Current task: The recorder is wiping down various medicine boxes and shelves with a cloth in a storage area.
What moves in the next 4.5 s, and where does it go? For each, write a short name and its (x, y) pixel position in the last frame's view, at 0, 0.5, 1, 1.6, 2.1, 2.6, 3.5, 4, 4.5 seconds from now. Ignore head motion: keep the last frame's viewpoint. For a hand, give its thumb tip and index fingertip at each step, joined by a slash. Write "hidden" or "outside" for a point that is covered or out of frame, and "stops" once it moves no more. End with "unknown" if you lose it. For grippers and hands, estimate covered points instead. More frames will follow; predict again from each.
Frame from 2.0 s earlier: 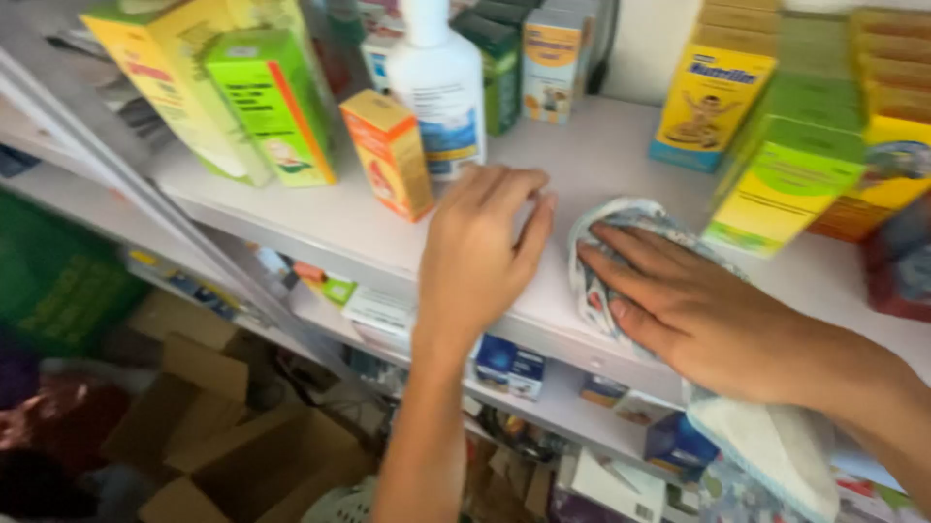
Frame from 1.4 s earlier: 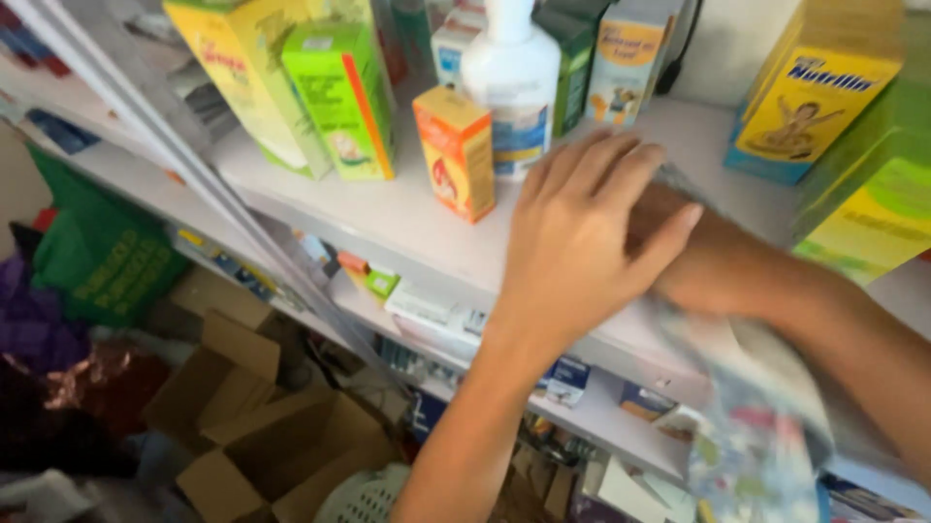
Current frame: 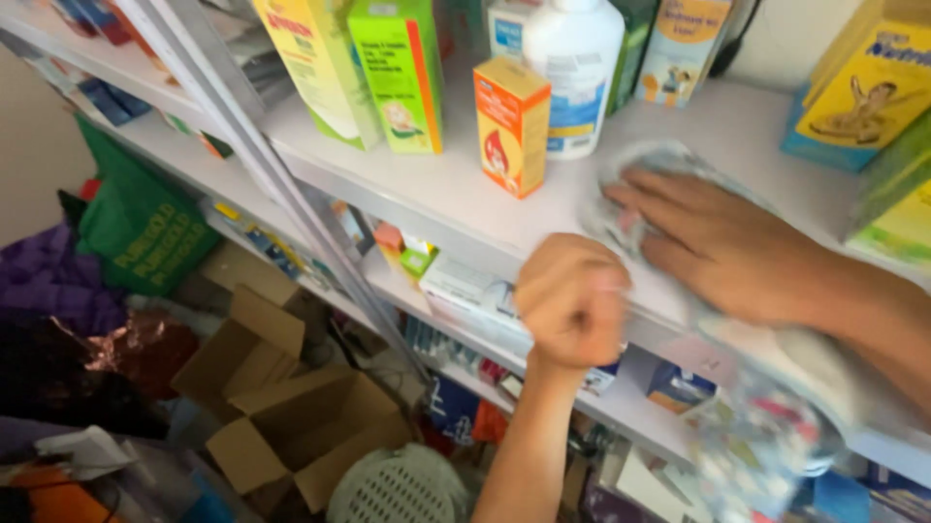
patterned cleaning cloth: (742, 341) (756, 336) (757, 343) (697, 398) (703, 402) (717, 403) (656, 299) (662, 296) (673, 294)
white medicine bottle with blue label: (572, 73) (572, 73) (620, 86) (808, 102) (883, 79) (898, 58) (777, 67) stops
left hand: (623, 268)/(618, 283) (686, 43)/(529, 7) (641, 68)/(569, 70) (852, 99)/(752, 50) (911, 101)/(818, 40) outside/(821, 41) (507, 224)/(493, 219) (500, 225)/(483, 223) (496, 228)/(482, 223)
right hand: (647, 227)/(621, 175) (646, 246)/(624, 213) (652, 229)/(630, 182) (622, 316)/(591, 272) (606, 327)/(579, 247) (618, 325)/(590, 242) (555, 199)/(539, 147) (546, 205)/(522, 161) (548, 227)/(518, 199)

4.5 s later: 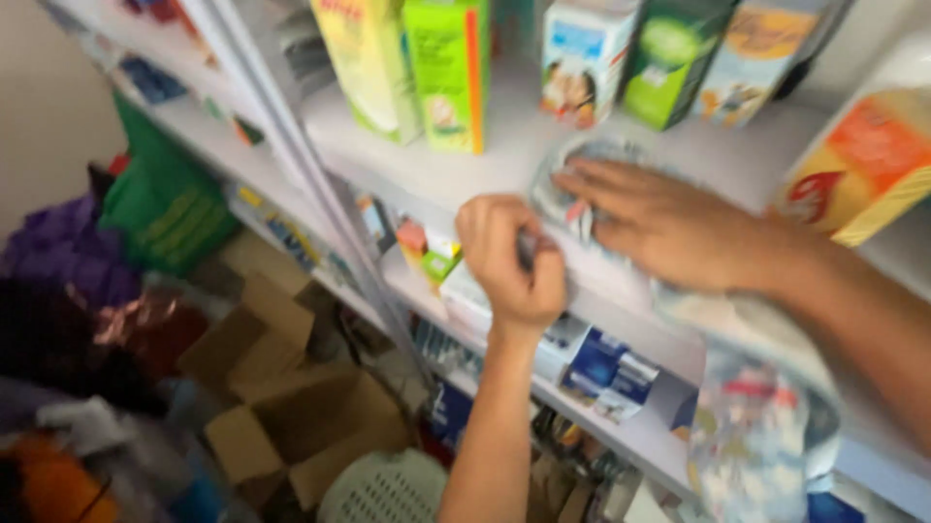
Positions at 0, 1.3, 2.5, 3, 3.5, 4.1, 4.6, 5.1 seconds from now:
patterned cleaning cloth: (727, 327) (672, 311) (672, 364) (698, 388) (663, 364) (693, 347) (697, 360) (655, 352)
left hand: (544, 240)/(531, 233) (565, 173)/(535, 165) (517, 180)/(513, 179) (516, 185)/(519, 191) (508, 211)/(509, 179) (503, 209)/(504, 181) (507, 208)/(505, 186) (503, 212)/(499, 198)
right hand: (595, 243)/(564, 211) (551, 211)/(527, 171) (558, 284)/(540, 244) (611, 290)/(586, 228) (586, 265)/(560, 216) (608, 252)/(567, 203) (595, 264)/(558, 218) (566, 261)/(535, 223)

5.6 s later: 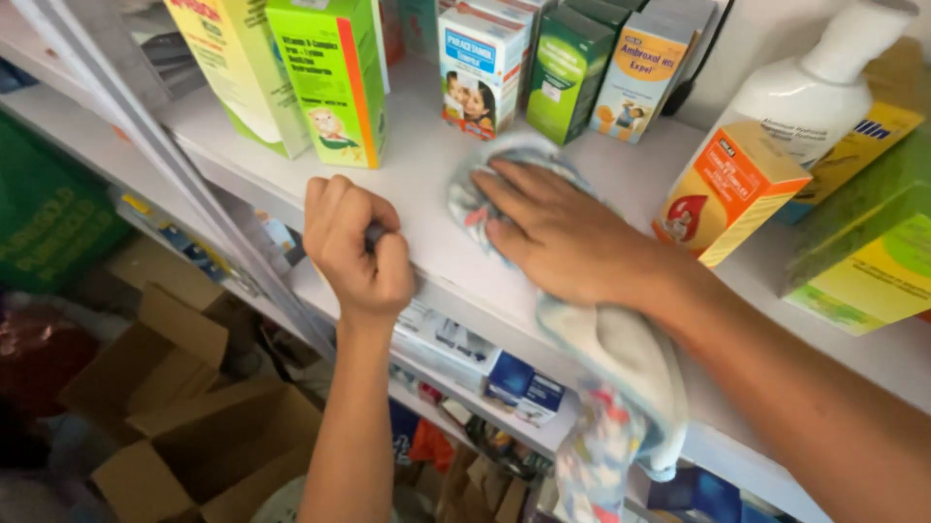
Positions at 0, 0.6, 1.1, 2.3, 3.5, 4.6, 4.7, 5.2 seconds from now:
patterned cleaning cloth: (596, 327) (615, 387) (597, 359) (778, 436) (871, 437) (760, 380) (800, 457) (816, 459)
left hand: (388, 233)/(383, 233) (392, 233)/(386, 234) (399, 238)/(391, 240) (398, 247)/(402, 247) (885, 431)/(898, 416) (749, 241)/(649, 168) (613, 175)/(568, 151) (602, 213)/(580, 169)
right hand: (493, 228)/(485, 176) (488, 298)/(451, 245) (494, 255)/(464, 201) (829, 488)/(759, 389) outside/(893, 517) (747, 441)/(703, 355) (803, 502)/(755, 408) (811, 444)/(784, 377)

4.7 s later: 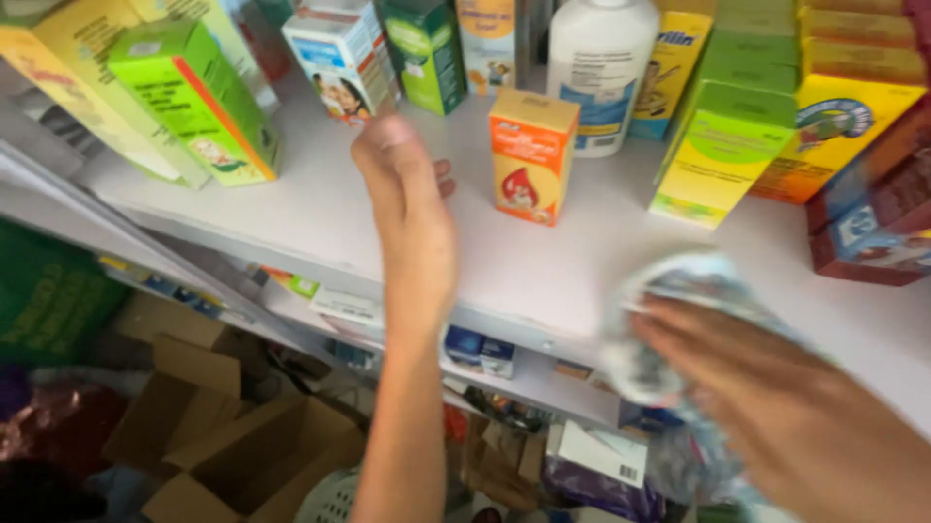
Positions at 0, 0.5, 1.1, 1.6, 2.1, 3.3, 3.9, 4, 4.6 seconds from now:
patterned cleaning cloth: (676, 349) (698, 347) (294, 361) (389, 203) (375, 196) (679, 312) (415, 230) (406, 229) (337, 215)
left hand: (432, 134)/(413, 116) (411, 175)/(414, 133) (491, 333)/(434, 255) (434, 183)/(402, 139) (440, 242)/(409, 177) unknown
right hand: (683, 388)/(635, 314) (690, 334)/(667, 278) (568, 382)/(533, 330) (512, 322)/(487, 270) (299, 234)/(371, 174) (673, 435)/(689, 322) (356, 336)/(380, 234) (345, 335)/(368, 233) (311, 332)/(321, 224)

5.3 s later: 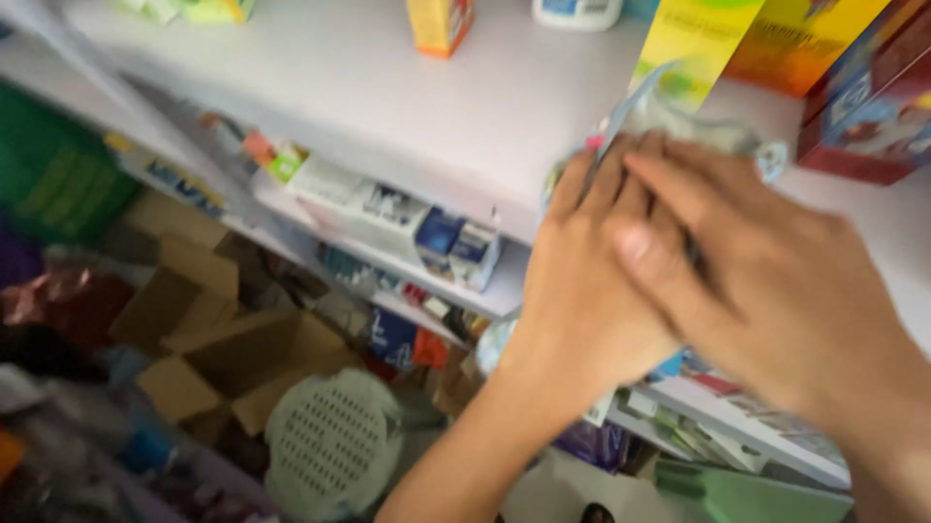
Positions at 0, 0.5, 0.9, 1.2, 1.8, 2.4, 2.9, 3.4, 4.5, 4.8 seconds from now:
patterned cleaning cloth: (662, 153) (694, 186) (668, 176) (536, 137) (309, 76) (369, 71) (625, 101) (356, 31) (690, 209) (805, 228)
left hand: (680, 245)/(663, 159) (706, 266)/(683, 191) (683, 273)/(649, 181) (578, 241)/(539, 158) (347, 99)/(304, 34) (453, 175)/(387, 85) (645, 232)/(604, 152) (387, 112)/(357, 61) (696, 245)/(682, 185) (805, 342)/(743, 198)
right hand: (617, 245)/(644, 161) (633, 270)/(641, 173) (584, 296)/(606, 167) (474, 266)/(488, 151) (224, 89)/(261, 7) (342, 190)/(359, 84) (556, 249)/(594, 121) (305, 144)/(331, 31) (685, 269)/(675, 179) (779, 304)/(769, 203)

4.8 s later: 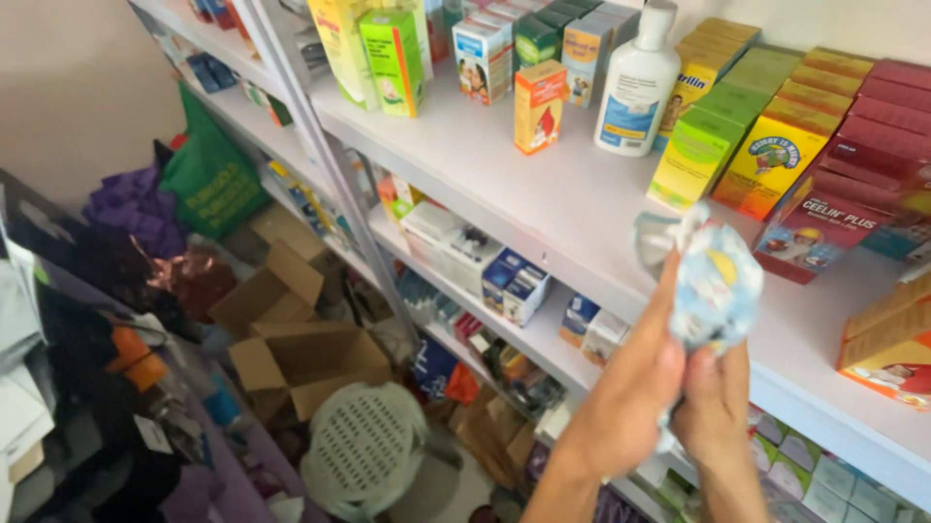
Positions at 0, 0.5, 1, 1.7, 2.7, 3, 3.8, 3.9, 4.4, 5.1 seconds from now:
patterned cleaning cloth: (706, 283) (621, 332) (657, 306) (656, 466) outside outside outside outside outside outside
orange medicine box with red drop: (538, 108) (538, 108) (562, 150) (607, 415) (785, 491) (737, 461) (770, 520) (722, 453) outside (781, 522)
left hand: (671, 328)/(666, 257) (569, 144)/(502, 108) (577, 162)/(555, 131) (588, 433)/(613, 368) (797, 483)/(764, 433) (765, 461)/(748, 426) (791, 485)/(787, 437) (742, 437)/(743, 399) outside/(779, 517) outside/(787, 515)
right hand: (699, 337)/(706, 275) (648, 349)/(652, 325) (677, 313)/(716, 272) (673, 515)/(664, 449) outside outside/(783, 511) outside/(832, 520) outside outside outside

